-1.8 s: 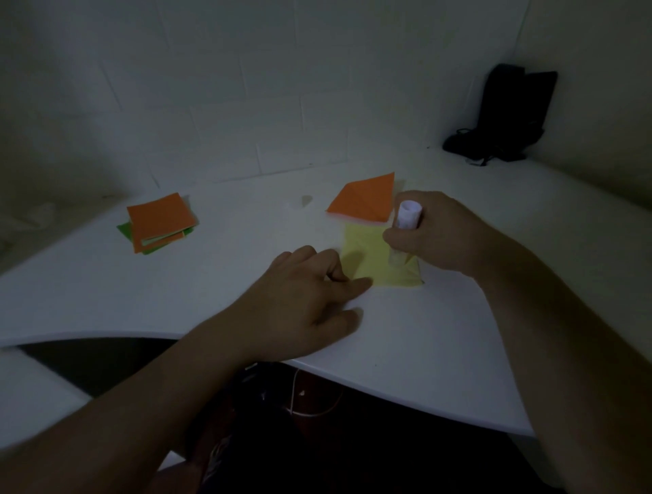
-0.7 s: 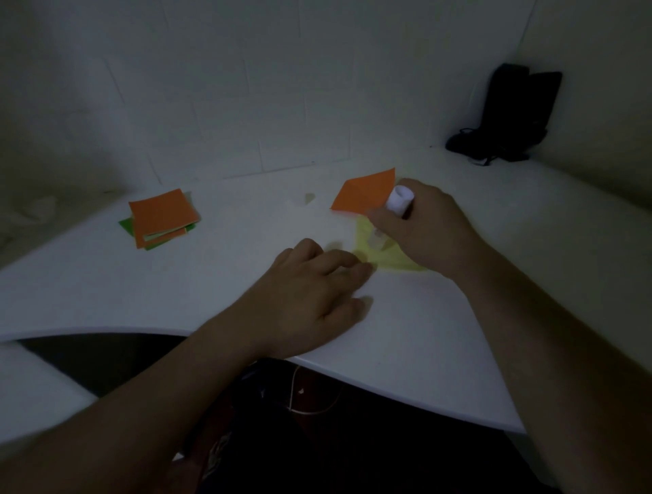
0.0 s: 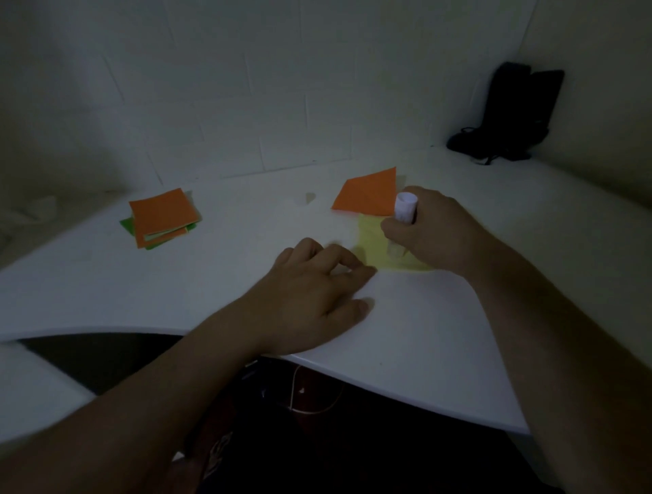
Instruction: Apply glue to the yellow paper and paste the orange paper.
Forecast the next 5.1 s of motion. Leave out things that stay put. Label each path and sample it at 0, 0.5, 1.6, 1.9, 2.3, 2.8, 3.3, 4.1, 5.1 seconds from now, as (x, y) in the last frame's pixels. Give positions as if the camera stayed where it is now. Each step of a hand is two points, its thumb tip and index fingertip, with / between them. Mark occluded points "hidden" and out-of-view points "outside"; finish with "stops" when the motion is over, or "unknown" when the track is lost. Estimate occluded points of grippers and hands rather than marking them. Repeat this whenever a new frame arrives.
white glue stick: (401, 225) (426, 225) (434, 219) (384, 222) (361, 223) (400, 198) (400, 200) (383, 207) (362, 241)
yellow paper square: (393, 243) (393, 243) (393, 243) (393, 243) (372, 262) (385, 240) (387, 246) (387, 255) (364, 262)
left hand: (366, 300)/(370, 267) (365, 298)/(371, 265) (365, 300)/(371, 266) (366, 299)/(370, 267) (365, 300)/(372, 265) (367, 303)/(371, 264) (365, 302)/(364, 266) (367, 299)/(369, 267) (346, 250)/(341, 252)
right hand: (386, 224)/(407, 228) (408, 228)/(434, 229) (417, 220)/(443, 222) (370, 217)/(398, 223) (347, 222)/(367, 225) (387, 187)/(406, 201) (387, 191)/(405, 203) (367, 199)/(381, 209) (341, 240)/(369, 243)

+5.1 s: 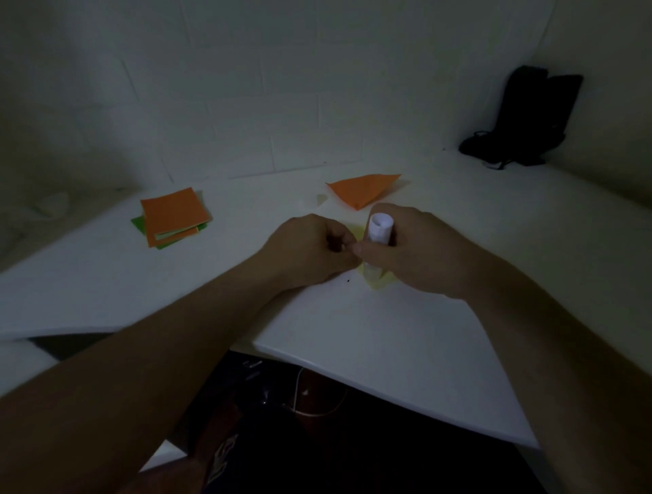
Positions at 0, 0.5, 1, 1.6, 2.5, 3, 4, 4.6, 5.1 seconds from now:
white glue stick: (377, 245) (407, 231) (384, 242) (401, 228) (402, 233) (416, 239) (430, 229) (432, 246) (431, 233)
yellow paper square: (378, 267) (388, 254) (384, 261) (389, 257) stops
right hand: (356, 244)/(385, 248) (387, 218)/(405, 234) (368, 239)/(393, 245) (383, 217)/(408, 228) (384, 228)/(407, 239) (401, 232)/(420, 241) (410, 220)/(430, 232) (413, 245)/(441, 244) (412, 230)/(438, 233)

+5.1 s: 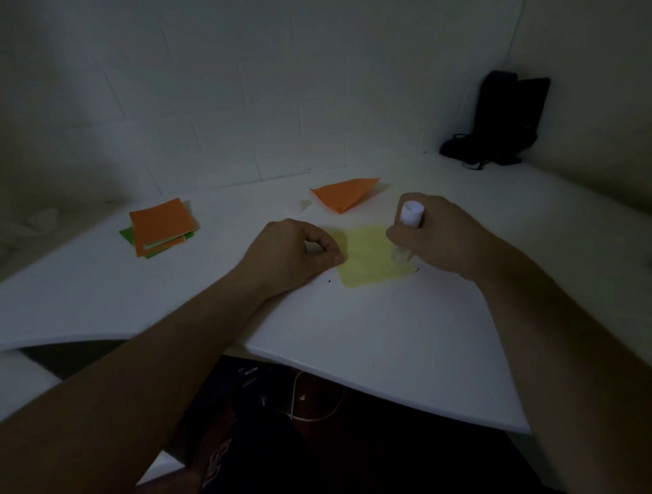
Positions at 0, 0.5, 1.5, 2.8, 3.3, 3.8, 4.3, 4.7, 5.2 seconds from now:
white glue stick: (406, 232) (431, 217) (408, 199) (409, 192) hidden hidden hidden hidden hidden
creased orange paper square: (343, 194) (343, 194) (343, 194) (351, 162) (326, 180) (361, 186) (351, 152) (353, 154) (373, 221)
left hand: (343, 254)/(335, 255) (341, 254)/(339, 253) (331, 229)/(316, 238) (340, 165)/(345, 170) (275, 149)/(270, 122) (314, 212)/(310, 187) (339, 202)/(357, 155) (317, 189)/(327, 174) (341, 246)/(345, 223)
right hand: (388, 230)/(413, 232) (412, 210)/(427, 220) (392, 185)/(397, 194) (396, 198)/(409, 185) (381, 135)/(370, 172) (372, 173)/(375, 156) (348, 155)/(349, 155) (382, 153)/(370, 158) (403, 251)/(403, 223)

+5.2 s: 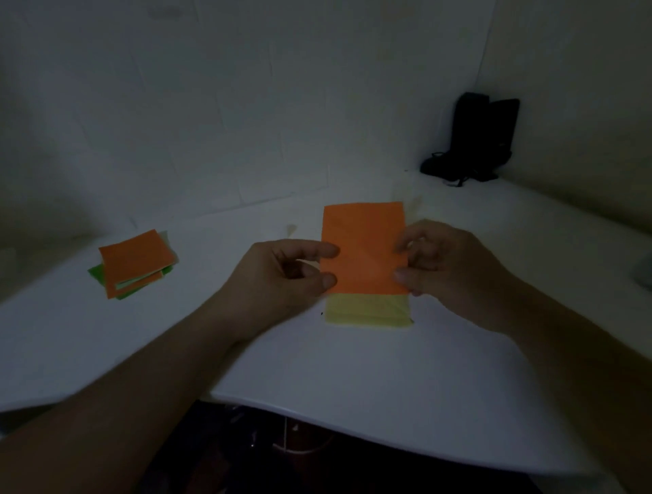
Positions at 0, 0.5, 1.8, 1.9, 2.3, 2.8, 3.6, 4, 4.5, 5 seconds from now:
creased orange paper square: (365, 250) (365, 272) (365, 278) (366, 278) (365, 279) (357, 275) (353, 267) (355, 266) (346, 265) (347, 268)
left hand: (332, 277)/(335, 253) (332, 300)/(342, 274) (336, 308)/(348, 273) (337, 310)/(349, 274) (334, 317)/(348, 278) (341, 329)/(356, 276) (347, 319)/(355, 264) (346, 320)/(354, 263) (346, 309)/(350, 253) (339, 297)/(347, 253)
right hand: (396, 278)/(395, 250) (395, 309)/(388, 288) unknown

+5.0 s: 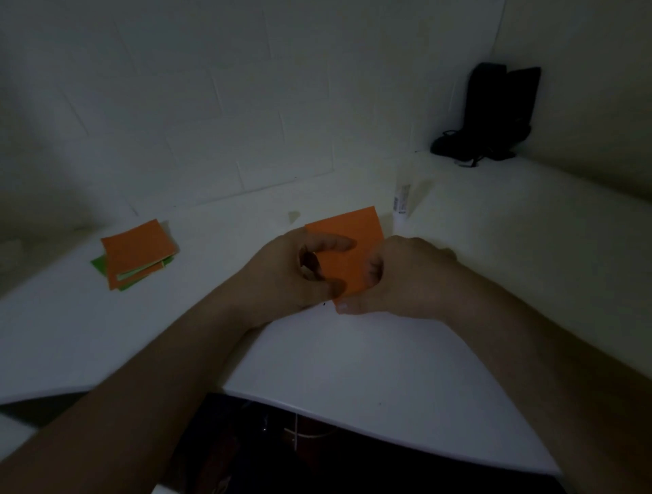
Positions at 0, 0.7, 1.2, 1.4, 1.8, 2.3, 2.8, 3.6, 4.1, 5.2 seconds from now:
yellow paper square: hidden hidden hidden hidden hidden hidden hidden (402, 252) (345, 210) (352, 234)
creased orange paper square: (349, 256) (349, 257) (354, 261) (349, 256) (352, 256) (353, 257) (353, 259) (351, 235) (356, 262) (356, 285)
left hand: (342, 286)/(351, 240) (346, 294)/(351, 242) (346, 290)/(351, 242) (354, 287)/(349, 237) (342, 268)/(340, 236) (335, 269)/(333, 238) (319, 246)/(324, 235) (299, 225)/(294, 212) (336, 248)/(307, 184) (319, 237)/(323, 221)
right hand: (333, 308)/(376, 289) (341, 291)/(383, 279) (407, 249)/(425, 252) (378, 252)/(388, 252) (376, 260)/(382, 260) (404, 232)/(404, 231) (379, 262)/(379, 256) (390, 206)/(385, 214) (380, 233)/(377, 190) (378, 251)/(362, 219)

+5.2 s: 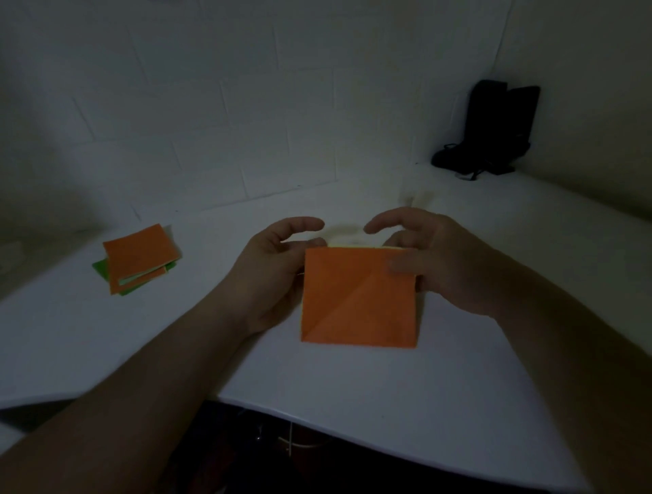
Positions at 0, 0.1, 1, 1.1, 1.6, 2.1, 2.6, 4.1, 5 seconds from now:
yellow paper square: (357, 244) (352, 250) (334, 257) (336, 275) (344, 297) (337, 306) (353, 317) (356, 344) (356, 344)
creased orange paper square: (360, 295) (355, 305) (367, 297) (363, 305) (493, 174) (384, 228) (379, 230) (354, 279) (354, 287)
left hand: (323, 247)/(328, 231) (329, 251)/(330, 237) (323, 253)/(323, 244) (322, 256)/(318, 244) (320, 254)/(312, 231) (336, 250)/(340, 251) (346, 237)/(343, 249) (309, 314)/(313, 305) (315, 332)/(312, 321)
right hand: (382, 262)/(367, 231) (376, 278)/(360, 250) (387, 265)/(383, 257) (395, 273)/(392, 263) (491, 161)/(446, 160) (421, 211)/(405, 216) (409, 214)/(408, 222) (393, 323)/(377, 295) (394, 332)/(375, 293)

